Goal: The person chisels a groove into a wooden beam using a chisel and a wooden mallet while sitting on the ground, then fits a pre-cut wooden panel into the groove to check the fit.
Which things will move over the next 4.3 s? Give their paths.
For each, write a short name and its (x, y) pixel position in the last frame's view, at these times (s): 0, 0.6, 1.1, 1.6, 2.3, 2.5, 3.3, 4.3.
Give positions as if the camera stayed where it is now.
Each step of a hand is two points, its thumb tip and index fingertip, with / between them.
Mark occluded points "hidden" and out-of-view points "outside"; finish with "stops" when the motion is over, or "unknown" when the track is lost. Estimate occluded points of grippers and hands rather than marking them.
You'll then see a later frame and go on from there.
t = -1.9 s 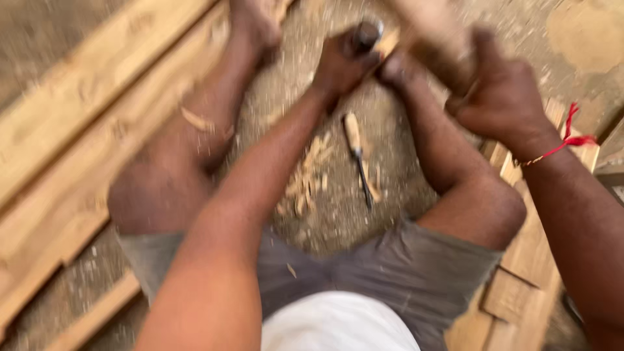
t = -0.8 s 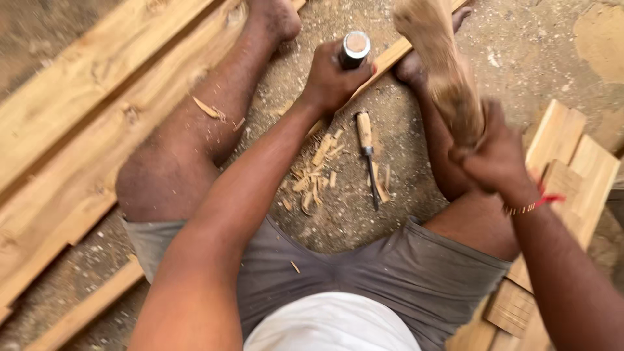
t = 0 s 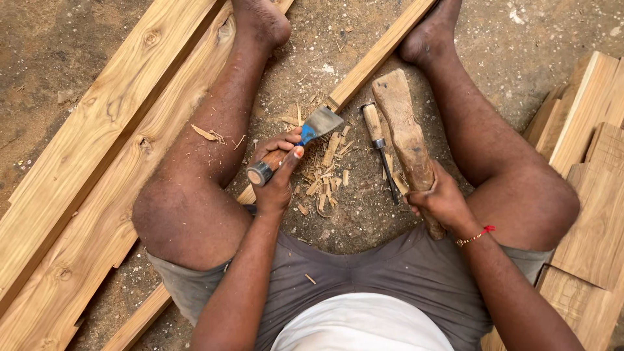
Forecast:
wooden mallet: (411, 146) (291, 76) (196, 117) (198, 123) (257, 122) (259, 113) (430, 123) (365, 202)
wide chisel with blue neck: (297, 142) (283, 140) (275, 141) (274, 140) (259, 155) (261, 148) (274, 30) hidden
left hand: (299, 152)/(289, 149) (288, 145)/(281, 142) (287, 138)/(282, 134) (287, 136)/(282, 131) (289, 136)/(279, 127) (286, 135)/(272, 125) (283, 13)/(288, 10) outside/(369, 12)
right hand: (408, 199)/(409, 169) (342, 133)/(326, 54) (260, 126)/(201, 72) (263, 122)/(211, 82) (269, 106)/(238, 86) (276, 103)/(246, 81) (420, 175)/(426, 138) (367, 226)/(373, 193)

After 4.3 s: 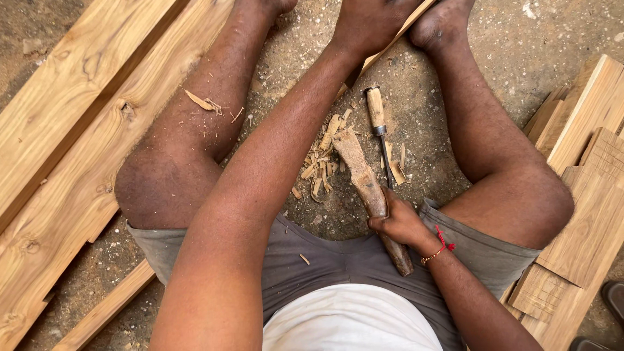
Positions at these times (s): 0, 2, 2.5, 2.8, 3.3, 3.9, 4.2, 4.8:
wooden mallet: (371, 198) (512, 35) hidden hidden hidden (430, 155) (372, 215) (386, 218)
wide chisel with blue neck: hidden hidden hidden hidden hidden (311, 28) (358, 59) (417, 152)
right hand: (371, 222)/(380, 190) (521, 53)/(528, 43) (523, 32)/(527, 44) (508, 49)/(509, 44) (509, 35)/(523, 43) (425, 194)/(438, 137) (378, 237)/(377, 195) (419, 129)/(406, 125)

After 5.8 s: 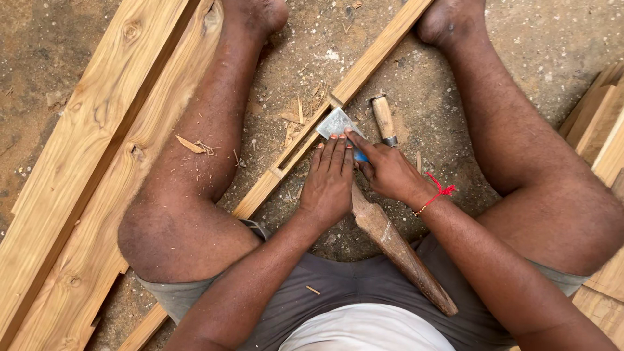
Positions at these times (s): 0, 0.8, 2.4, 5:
wide chisel with blue neck: (358, 153) (355, 143) (426, 126) hidden
left hand: (343, 176)/(345, 146) (340, 170)/(341, 134) (290, 93)/(294, 93) outside
right hand: (364, 166)/(351, 129) (359, 155)/(345, 117) (421, 130)/(455, 86) (345, 184)/(348, 160)

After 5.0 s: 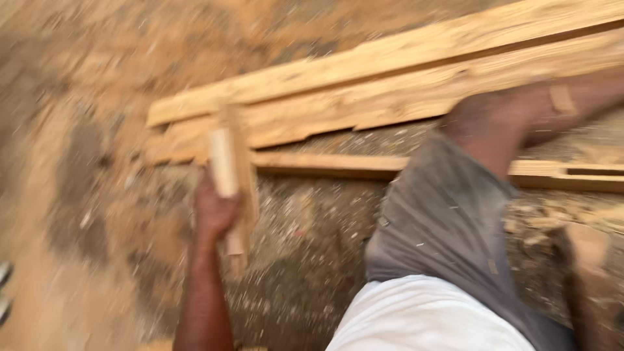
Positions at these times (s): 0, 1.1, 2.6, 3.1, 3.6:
pre-cut wooden panel: (234, 180) outside outside outside outside
left hand: (243, 199)/(219, 172) outside (584, 171)/(583, 200) outside outside
right hand: (604, 244)/(612, 237) outside outside unknown

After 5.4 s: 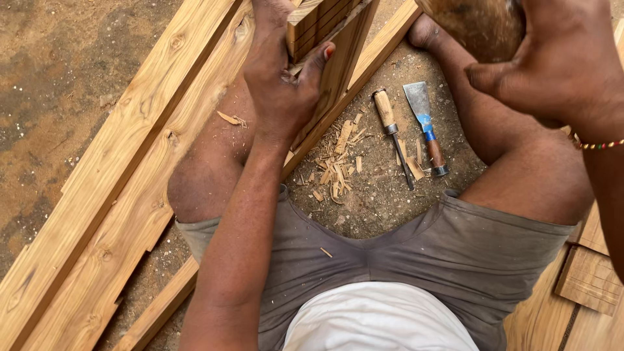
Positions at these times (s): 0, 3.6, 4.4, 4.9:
pre-cut wooden panel: (330, 54) (309, 84) (301, 92) (301, 92)
left hand: (328, 46)/(314, 28) (303, 95)/(292, 77) (287, 164)/(283, 146) (257, 151)/(255, 134)

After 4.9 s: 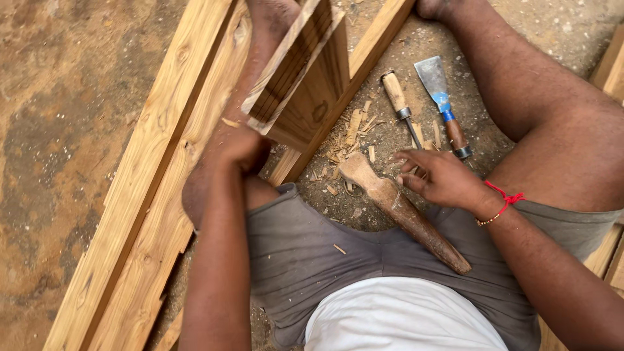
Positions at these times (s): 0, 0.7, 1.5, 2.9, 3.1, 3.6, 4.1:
pre-cut wooden panel: (302, 83) (302, 83) (303, 76) (305, 87) (298, 77) (305, 44) (300, 68)
left hand: (270, 150)/(267, 133) (302, 82)/(295, 79) (301, 126)/(284, 108) (295, 131)/(268, 108) (283, 121)/(262, 93) (238, 94)/(249, 39) (290, 122)/(257, 82)
right hand: (402, 178)/(396, 153) (390, 196)/(386, 169) (372, 61)/(359, 44) outside/(299, 43) outside/(323, 5) outside outside/(325, 5)

